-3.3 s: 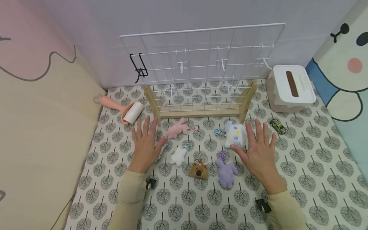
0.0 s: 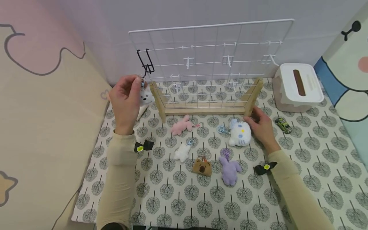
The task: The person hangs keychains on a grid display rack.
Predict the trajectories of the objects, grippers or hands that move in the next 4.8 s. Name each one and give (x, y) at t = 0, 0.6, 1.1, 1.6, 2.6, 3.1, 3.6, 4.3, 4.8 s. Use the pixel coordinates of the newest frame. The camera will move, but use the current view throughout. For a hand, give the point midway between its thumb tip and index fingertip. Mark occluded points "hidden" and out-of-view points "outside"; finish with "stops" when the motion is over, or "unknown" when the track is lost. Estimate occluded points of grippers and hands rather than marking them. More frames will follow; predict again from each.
white plush animal keychain with black eyes: (146, 97) (156, 87) stops
pink plush bunny keychain: (182, 127) (182, 127) (182, 127) hidden hidden (188, 121) (179, 111) (180, 106) (184, 101)
left hand: (140, 79) (146, 88) (181, 117) (196, 124) (197, 124) (185, 112) (174, 101) (175, 100) (178, 117)

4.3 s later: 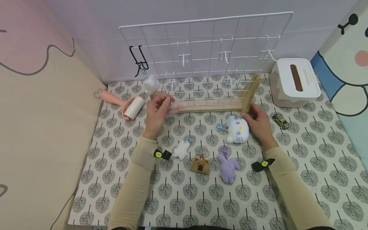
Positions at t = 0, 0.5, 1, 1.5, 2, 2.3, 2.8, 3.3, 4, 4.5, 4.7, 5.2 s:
small white plush keychain: (182, 149) (182, 149) (182, 149) (186, 151) (183, 151) (183, 149) (183, 114) (186, 86) (184, 86) (186, 82) stops
left hand: (171, 98) (174, 115) (191, 137) (192, 140) (189, 136) (186, 131) (179, 106) (175, 75) (179, 69) (182, 97) (189, 114) (202, 142)

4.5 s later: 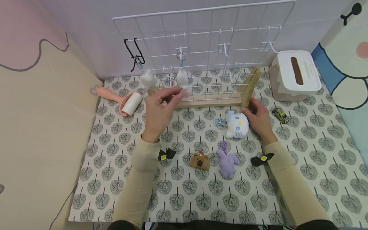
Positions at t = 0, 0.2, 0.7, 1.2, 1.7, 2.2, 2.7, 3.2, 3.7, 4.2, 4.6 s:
brown plush capybara keychain: (200, 161) (200, 161) (200, 161) (200, 161) (199, 162) (198, 165) (198, 165) (198, 163) (212, 126) (216, 95) (225, 79)
left hand: (180, 93) (188, 110) (201, 138) (204, 145) (204, 149) (206, 152) (205, 153) (204, 148) (204, 124) (208, 85) (221, 59)

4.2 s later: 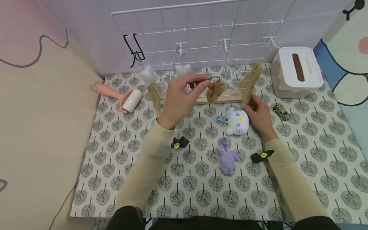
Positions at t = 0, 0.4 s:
brown plush capybara keychain: (216, 91) (225, 75)
left hand: (209, 82) (222, 54)

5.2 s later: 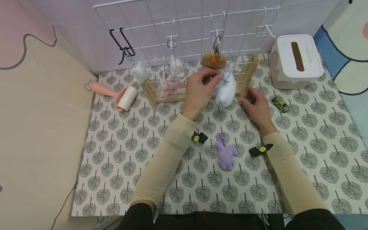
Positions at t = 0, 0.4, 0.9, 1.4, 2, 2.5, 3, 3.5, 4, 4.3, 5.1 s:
purple plush bunny keychain: (226, 155) (226, 155) (226, 155) (226, 155) (226, 155) (226, 155) (226, 155) (226, 153) (225, 131) (235, 111) (259, 81)
left hand: (221, 75) (218, 80) (216, 103) (221, 129) (221, 135) (220, 138) (219, 139) (220, 133) (225, 118) (230, 104) (258, 64)

